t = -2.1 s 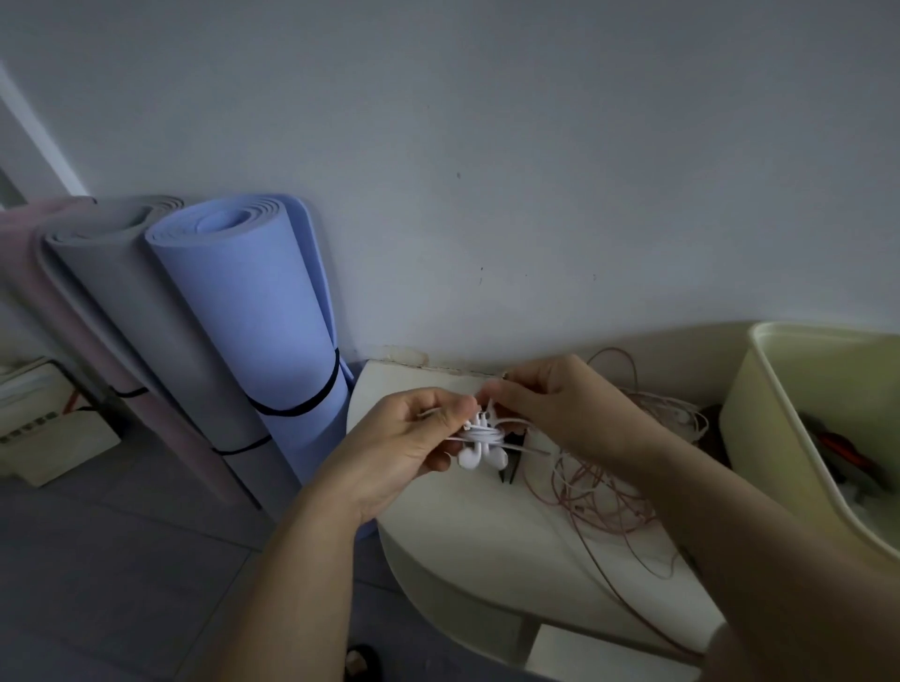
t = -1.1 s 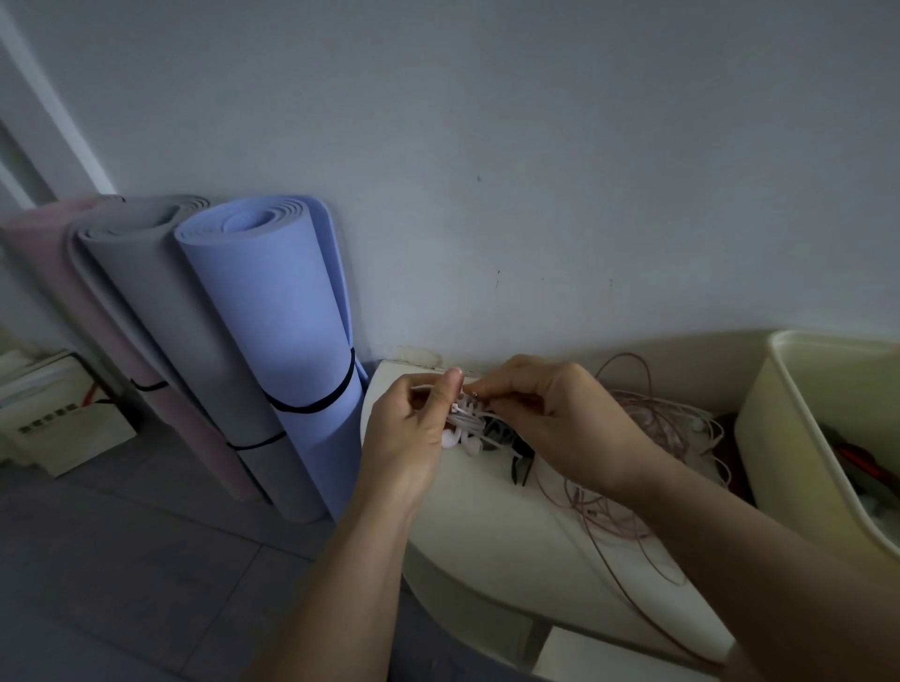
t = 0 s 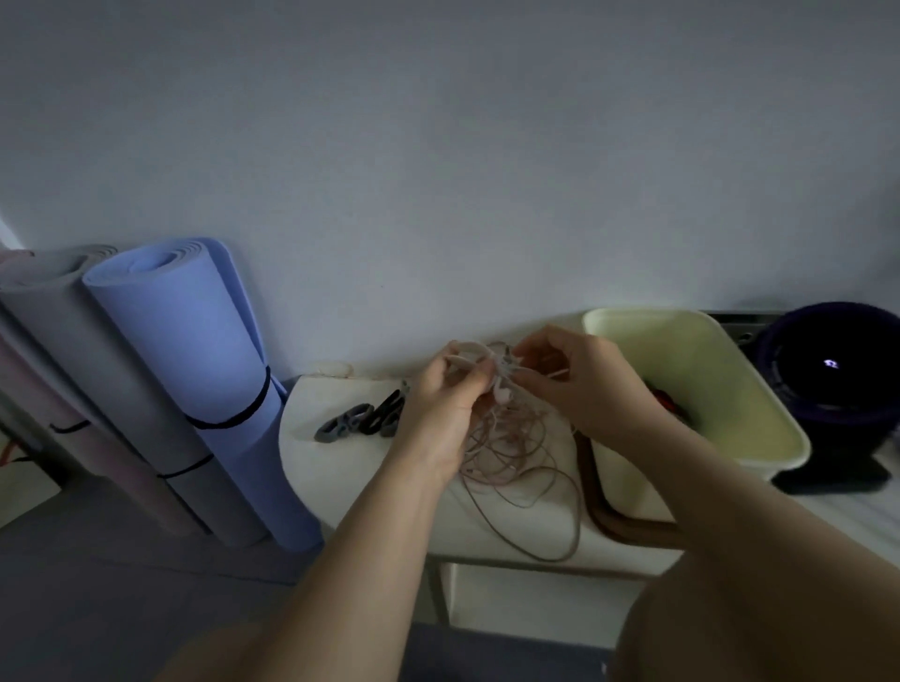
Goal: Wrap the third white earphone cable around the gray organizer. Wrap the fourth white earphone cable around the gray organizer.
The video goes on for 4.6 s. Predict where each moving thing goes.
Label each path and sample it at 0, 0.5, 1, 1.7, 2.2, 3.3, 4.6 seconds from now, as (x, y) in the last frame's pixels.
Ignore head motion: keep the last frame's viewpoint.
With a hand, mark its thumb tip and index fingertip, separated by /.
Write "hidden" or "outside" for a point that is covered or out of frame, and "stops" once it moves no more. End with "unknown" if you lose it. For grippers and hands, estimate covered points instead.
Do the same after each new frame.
white earphones wound on a gray organizer: (499, 371) (623, 360) hidden hidden hidden hidden hidden
white earphone cable: hidden hidden hidden (490, 396) (491, 400) (486, 342) (437, 327)
left hand: (492, 361)/(493, 358) (617, 371)/(627, 349) (512, 382)/(517, 362) (443, 448)/(450, 417) (464, 451)/(463, 445) (417, 411)/(440, 407) (373, 237)/(383, 240)
right hand: (509, 370)/(512, 350) (646, 358)/(637, 338) (610, 340)/(594, 327) (468, 416)/(469, 418) (491, 413)/(509, 402) (530, 288)/(514, 295) (551, 298)/(540, 305)

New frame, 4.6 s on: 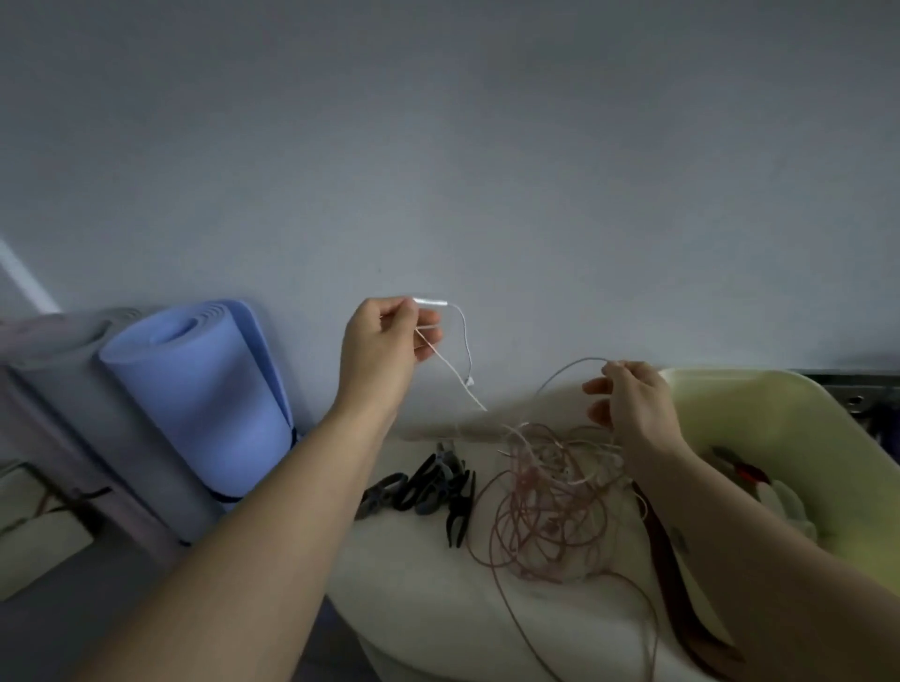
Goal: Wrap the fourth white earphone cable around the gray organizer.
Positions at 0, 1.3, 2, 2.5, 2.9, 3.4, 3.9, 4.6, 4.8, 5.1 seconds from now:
white earphone cable: (478, 401) (466, 130) (487, 245) (473, 204) (436, 175) (450, 94) (419, 98) (240, 281) (272, 294) (309, 241)
tangled pink earphone cables: (551, 506) (543, 400) (543, 516) (543, 516) (543, 516) (574, 445) (541, 506) stops
left hand: (405, 301)/(416, 305) (268, 217)/(277, 197) (496, 281)/(480, 230) (366, 192)/(398, 196) (322, 21)/(374, 144) outside/(424, 64) outside outside/(262, 31) (241, 160)/(270, 178) (268, 200)/(295, 209)
right hand: (612, 362)/(598, 370) (549, 57)/(517, 51) (535, 211)/(491, 201) (598, 252)/(586, 246) (592, 394)/(600, 400) (631, 6)/(583, 17) (436, 372)/(447, 341) (448, 145)/(426, 173) (466, 292)/(449, 265) (420, 288)/(407, 263)

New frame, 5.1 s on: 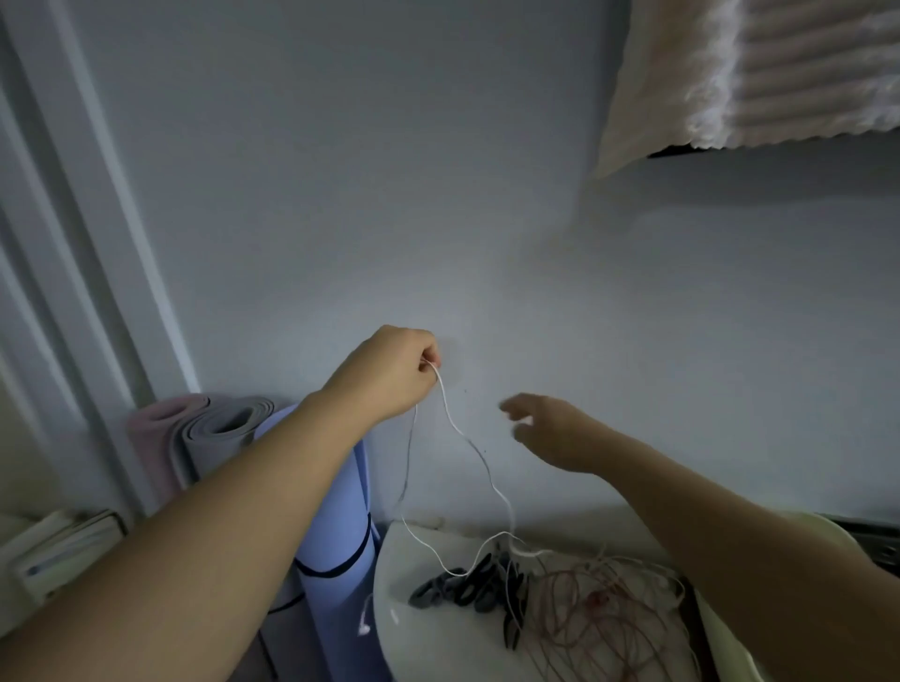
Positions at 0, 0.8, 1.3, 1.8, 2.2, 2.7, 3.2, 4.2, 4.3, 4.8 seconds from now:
white earphone cable: (442, 387) (452, 400) (459, 407) (489, 364) (489, 488) (476, 452) (444, 509) (486, 531) (494, 529) (502, 517)
left hand: (420, 360)/(434, 364) (398, 408)/(406, 426) (448, 396)/(451, 421) (406, 475)/(421, 499) (423, 471)/(439, 486) (435, 425)/(458, 445) (419, 488)/(434, 510) (471, 555)/(493, 537) (480, 554)/(512, 538) (502, 554)/(508, 551)
right hand: (513, 424)/(500, 400) (641, 394)/(616, 397) (448, 416)/(454, 399) (553, 300)/(536, 306) (580, 439)/(569, 450) (482, 479)/(479, 493) (463, 498)/(466, 510) (493, 490)/(494, 504) (498, 491)/(500, 505) (503, 483)/(502, 496)

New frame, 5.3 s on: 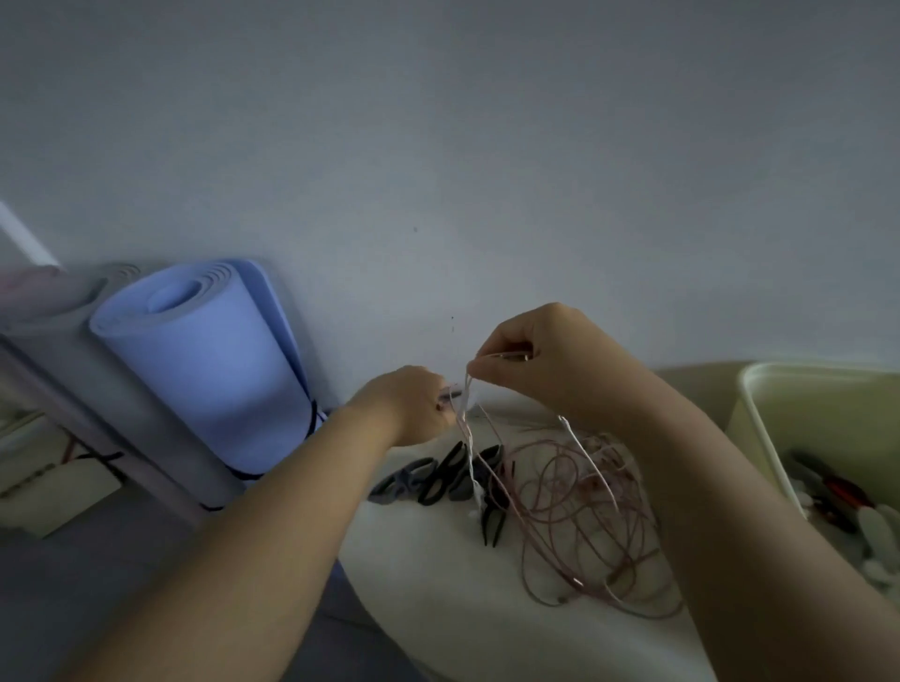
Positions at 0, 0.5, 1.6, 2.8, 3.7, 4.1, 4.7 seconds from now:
white earphone cable: (467, 408) (398, 428) (463, 376) (426, 441) (403, 465) (372, 440) (387, 431)
gray cable organizer: (453, 399) (413, 472) (431, 417) (460, 487) (405, 422) (369, 416) (387, 405)
left hand: (453, 402)/(430, 417) (407, 449)/(405, 463) (442, 401)/(433, 403) (455, 493)/(462, 472) (393, 435)/(402, 425) (356, 414)/(358, 410) (375, 409)/(381, 407)
right hand: (465, 359)/(470, 371) (399, 366)/(408, 381) (475, 299)/(478, 316) (417, 336)/(417, 341) (494, 360)/(499, 345) (367, 456)/(375, 436) (389, 436)/(384, 436)

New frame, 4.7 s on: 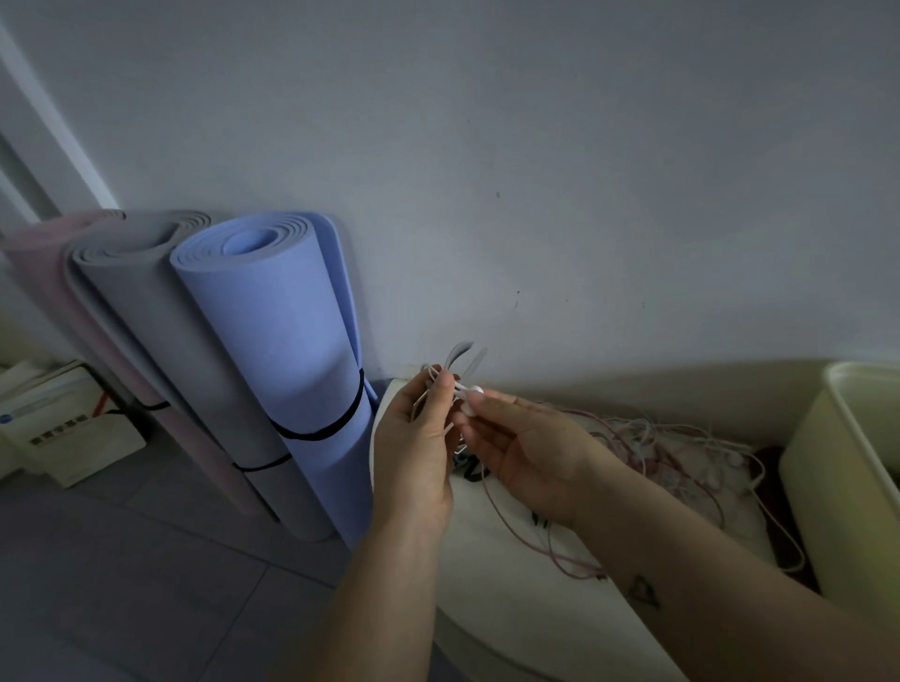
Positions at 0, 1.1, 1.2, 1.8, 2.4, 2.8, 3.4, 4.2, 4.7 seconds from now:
white earphone cable: (461, 392) (468, 397) (468, 393) (479, 396) (483, 395) (487, 396) (514, 493) (522, 489) (523, 478)
gray cable organizer: (458, 368) (465, 368) (465, 369) (478, 377) (477, 376) (483, 381) (531, 493) (539, 491) (537, 476)
left hand: (448, 370)/(454, 368) (457, 373)/(456, 369) (454, 372)/(455, 369) (474, 389)/(471, 371) (476, 379)/(470, 370) (482, 383)/(472, 365) (523, 507)/(511, 469) (532, 508)/(519, 468) (536, 493)/(520, 455)
right hand: (463, 397)/(461, 395) (468, 401)/(462, 396) (460, 403)/(469, 389) (477, 407)/(488, 401) (487, 394)/(489, 393) (497, 397)/(495, 397) (519, 450)/(522, 453) (523, 457)/(508, 442) (505, 437)/(517, 460)

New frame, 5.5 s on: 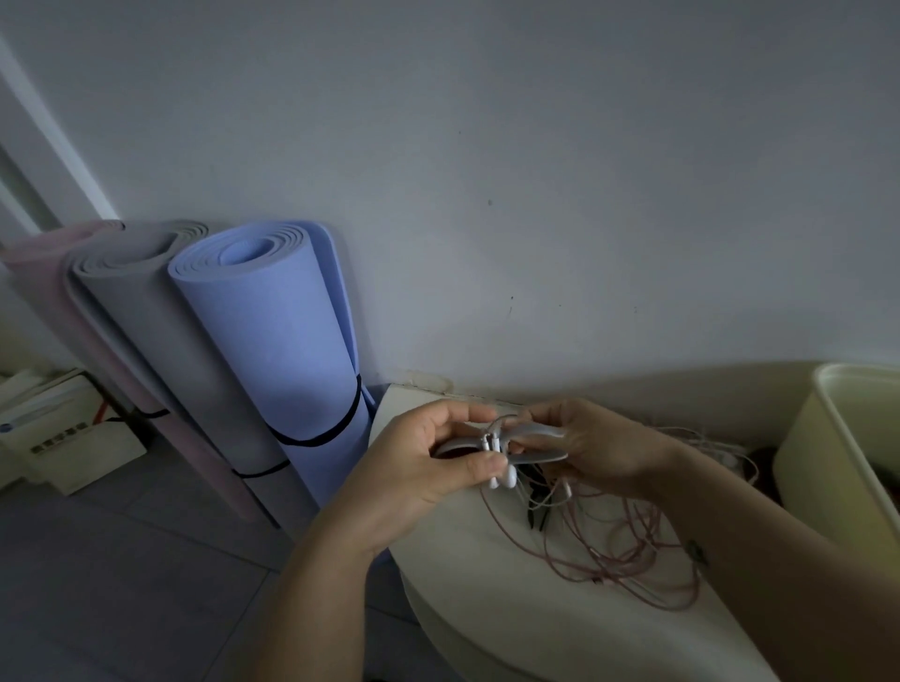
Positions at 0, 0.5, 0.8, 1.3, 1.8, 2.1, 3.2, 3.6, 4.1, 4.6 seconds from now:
white earphone cable: (499, 457) (456, 407) (461, 395) (487, 395) (485, 401) (480, 393) (543, 432) (558, 435) (451, 366) (491, 402)
gray cable organizer: (509, 444) (452, 380) (451, 380) (471, 393) (469, 398) (462, 394) (534, 416) (538, 429) (440, 375) (479, 389)
left hand: (504, 459)/(501, 414) (447, 392)/(456, 385) (448, 384)/(451, 378) (469, 393)/(469, 387) (474, 400)/(477, 396) (465, 390)/(469, 381) (536, 441)/(527, 413) (536, 450)/(547, 403) (439, 378)/(441, 362) (488, 396)/(474, 371)
right hand: (504, 443)/(502, 457) (473, 429)/(464, 450) (470, 407)/(473, 372) (492, 396)/(492, 390) (487, 402)/(487, 393) (506, 407)/(493, 407) (539, 359)/(551, 375) (520, 394)/(517, 432) (488, 403)/(470, 438) (502, 387)/(509, 403)

